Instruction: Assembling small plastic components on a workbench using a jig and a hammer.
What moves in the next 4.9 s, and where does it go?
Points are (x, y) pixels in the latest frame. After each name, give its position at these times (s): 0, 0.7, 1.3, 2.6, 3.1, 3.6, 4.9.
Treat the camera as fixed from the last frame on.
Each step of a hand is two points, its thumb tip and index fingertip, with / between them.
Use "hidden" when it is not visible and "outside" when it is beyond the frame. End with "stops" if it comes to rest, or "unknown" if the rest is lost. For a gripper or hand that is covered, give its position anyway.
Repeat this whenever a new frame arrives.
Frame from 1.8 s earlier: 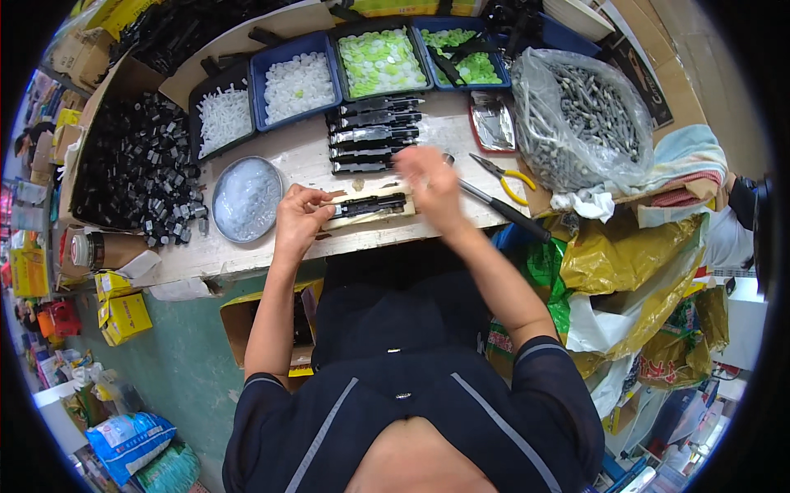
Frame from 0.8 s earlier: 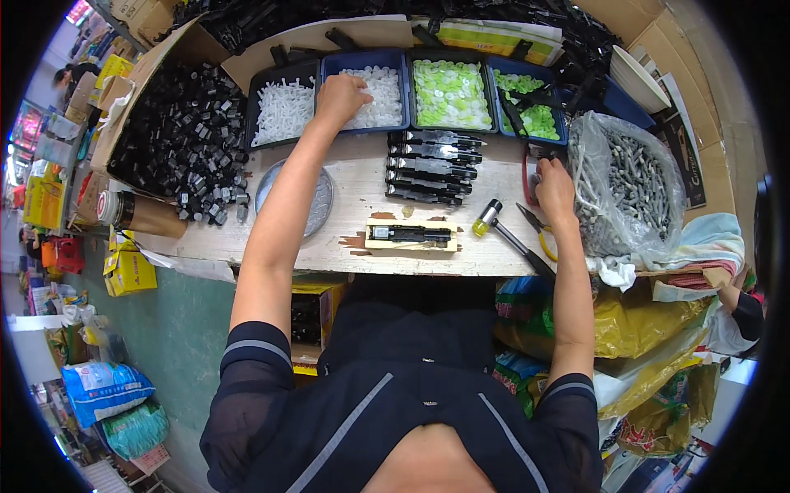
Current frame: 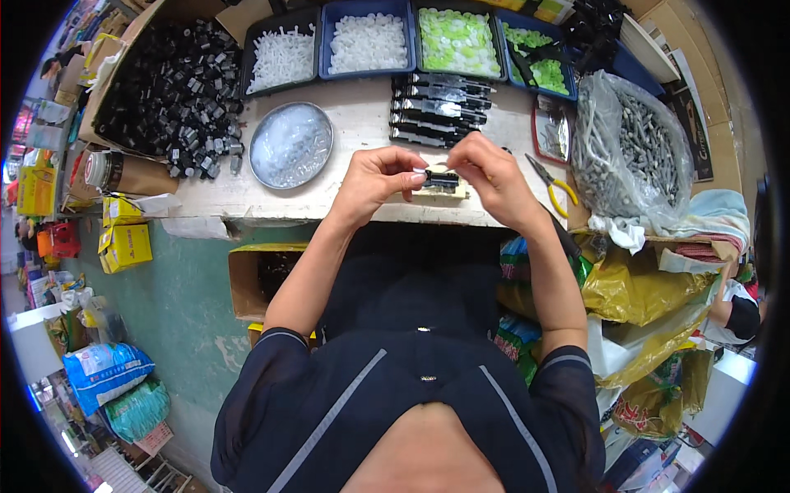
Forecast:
small white plastic gear: (420, 173) (411, 196) (407, 198) (388, 164) (397, 175) hidden hidden
thin metal axle pin: (447, 165) hidden hidden (404, 168) hidden hidden hidden
left hand: (423, 177)/(424, 167) (414, 206)/(419, 165) (414, 206)/(416, 161) (390, 173)/(388, 154) (393, 180)/(395, 164) (398, 179)/(396, 163) (452, 57)/(452, 51)
right hand: (462, 167)/(460, 163) (439, 196)/(424, 187) (431, 200)/(418, 192) (417, 174)/(419, 171) (413, 177)/(412, 172) (418, 178)/(413, 174) (485, 159)/(484, 153)

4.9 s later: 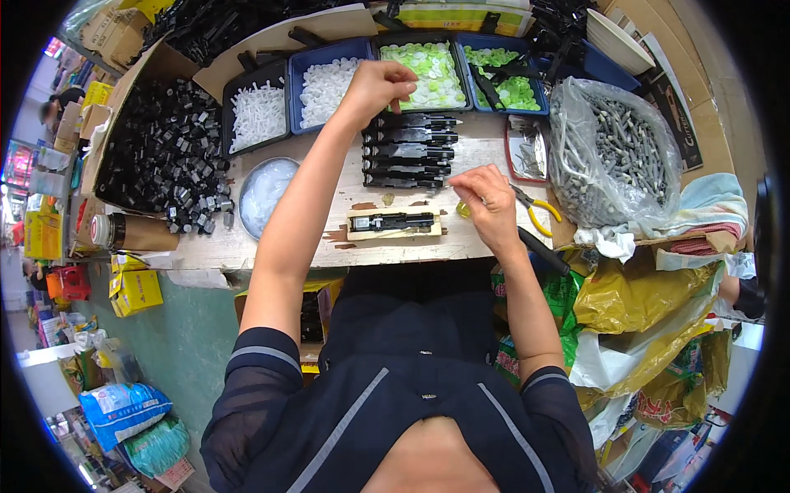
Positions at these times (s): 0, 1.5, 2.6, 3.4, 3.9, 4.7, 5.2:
pale green plastic gear: (413, 83) (391, 208) hidden hidden hidden hidden hidden
bright green plastic gear: hidden hidden hidden (515, 85) (496, 103) (399, 209) (397, 215)
thin metal axle pin: (449, 182) (397, 212) hidden hidden hidden hidden hidden
thin metal axle pin: hidden hidden hidden hidden (525, 140) (405, 203) (395, 211)
left hand: (414, 90)/(413, 84) (384, 213)/(388, 205) (390, 221)/(390, 209) (504, 93)/(510, 85) (492, 99)/(494, 96) (387, 214)/(389, 203) (387, 219)/(385, 212)
right hand: (455, 190)/(453, 184) (403, 216)/(402, 210) (469, 181)/(465, 173) (526, 154)/(525, 147) (533, 161)/(526, 148) (412, 192)/(411, 193) (402, 202)/(401, 205)

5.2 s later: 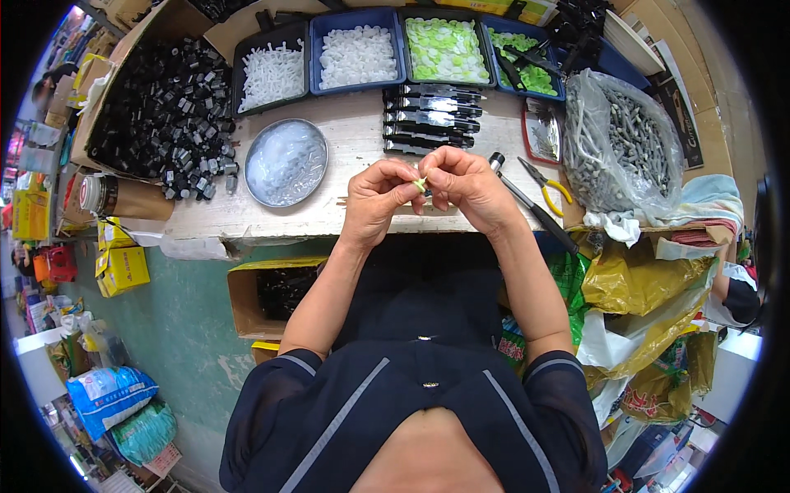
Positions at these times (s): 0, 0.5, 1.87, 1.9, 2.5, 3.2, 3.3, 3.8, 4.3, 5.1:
bright green plastic gear: (421, 184) (417, 180) (406, 188) stops
gray plastic cylinder: hidden hidden hidden hidden hidden hidden hidden hidden (620, 145) (609, 126)
white plastic plunger: hidden hidden hidden hidden hidden hidden hidden hidden (304, 56) (306, 131)
left hand: (414, 186)/(412, 178) (408, 187)/(411, 179) (405, 197)/(403, 192) (405, 196)/(403, 192) unknown
right hand: (432, 168)/(429, 172) (428, 176)/(423, 175) (427, 192)/(419, 185) (427, 192)/(419, 184) (424, 194)/(416, 185) (508, 150)/(507, 147) (546, 141)/(544, 138) (612, 154)/(612, 139) (615, 151)/(616, 142) (606, 132)/(608, 124)

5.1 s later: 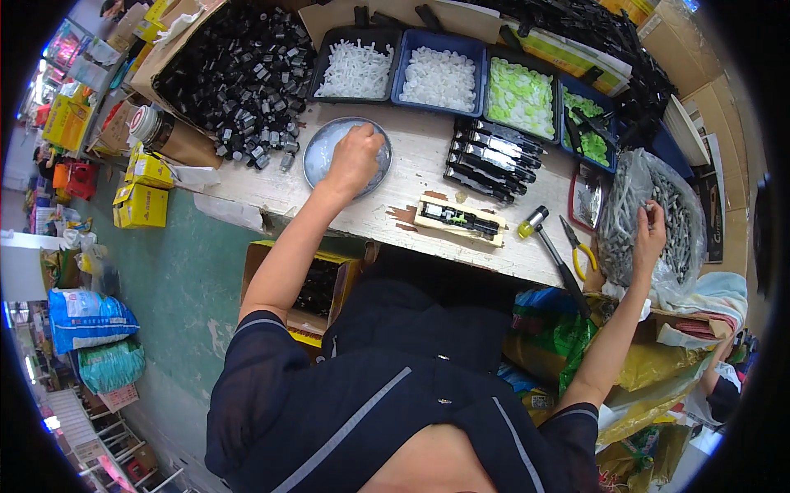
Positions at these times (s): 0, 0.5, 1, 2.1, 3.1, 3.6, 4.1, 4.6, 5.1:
black plastic housing cover: (592, 124) (592, 124) (592, 124) (592, 124) (592, 124) (592, 124) (592, 124) (596, 126) (505, 227)
gray plastic cylinder: (648, 206) (596, 209) (464, 196) (493, 224) (483, 222) (480, 223) (482, 224) (476, 221) (476, 221)
white plastic plunger: (374, 133) (376, 139) (431, 182) (468, 216) (465, 216) (466, 218) hidden hidden hidden
small metal spring: hidden (382, 147) (425, 185) (458, 213) hidden hidden hidden hidden hidden
left hand: (369, 152)/(380, 144) (375, 150)/(375, 141) (426, 186)/(426, 178) (456, 222)/(462, 208) (457, 224)/(459, 221) (458, 223)/(455, 222) (457, 222)/(456, 222) (457, 226)/(460, 224) (480, 228)/(479, 205)
right hand: (643, 211)/(647, 204) (595, 217)/(600, 205) (471, 209)/(480, 202) (501, 235)/(506, 224) (497, 231)/(496, 222) (504, 238)/(492, 232) (505, 237)/(494, 233) (607, 139)/(604, 127) (538, 229)/(533, 217)

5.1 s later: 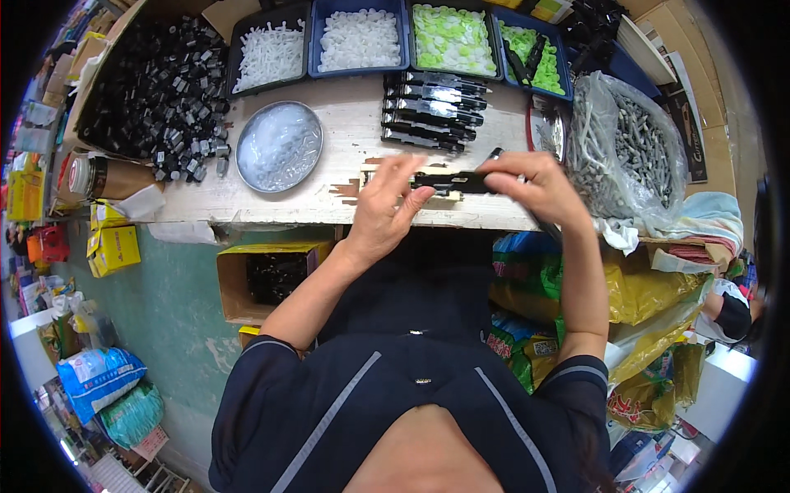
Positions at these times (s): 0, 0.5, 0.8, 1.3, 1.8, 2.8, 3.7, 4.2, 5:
yellow-faced hammer with black grip: (531, 210) (531, 210) (531, 210) (531, 210) (513, 207) (495, 213) (443, 193) (520, 205) (519, 202)
black plastic housing base: (410, 186) (410, 186) (410, 186) (410, 186) (410, 186) (410, 186) (410, 186) (412, 185) (446, 80)
black plastic housing cover: (457, 182) (433, 169) (396, 177) (396, 180) (417, 181) (415, 181) (388, 176) (414, 179) (446, 78)
left hand: (429, 189)/(423, 164) (431, 220)/(438, 231) (365, 192)/(358, 170) (378, 190)/(387, 160) (370, 188)/(413, 179) (378, 182)/(406, 169) (376, 199)/(362, 148) (388, 188)/(402, 157) (417, 101)/(428, 68)
right hand: (495, 177)/(488, 164) (441, 195)/(436, 163) (418, 190)/(408, 166) (435, 185)/(428, 159) (495, 193)/(496, 179) (457, 191)/(467, 189) (402, 167)/(411, 164) (488, 176)/(489, 164) outside

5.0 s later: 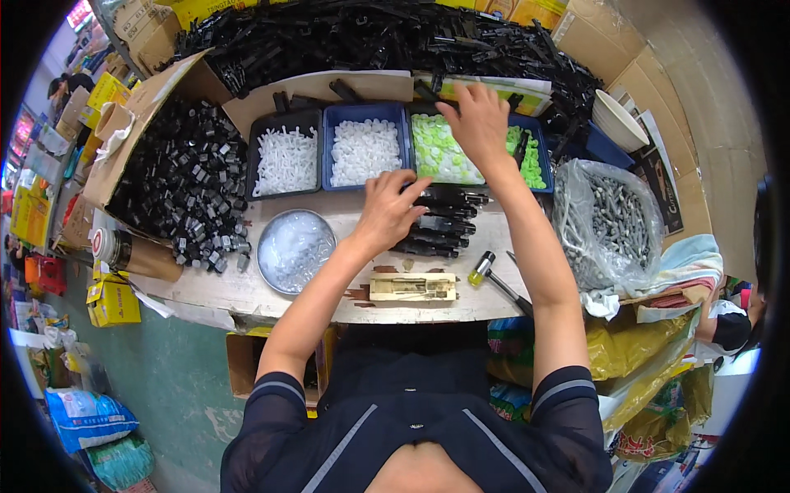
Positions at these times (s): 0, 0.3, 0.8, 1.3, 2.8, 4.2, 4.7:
long black plastic shell: hidden hidden (479, 137) (457, 167) stops
black plastic housing base: hidden hidden hidden hidden hidden (425, 276) (399, 281)
left hand: (417, 211)/(426, 182) (287, 230)/(281, 214) (240, 264)/(230, 251) (247, 262)/(239, 253) (248, 267)/(240, 258) (262, 269)/(251, 256) (249, 273)/(243, 261)
right hand: (446, 109)/(456, 92) (472, 91)/(472, 80) (508, 164)/(505, 143) (491, 152)/(492, 139) (489, 88)/(491, 77) (440, 274)/(430, 266) (403, 287)/(397, 268)

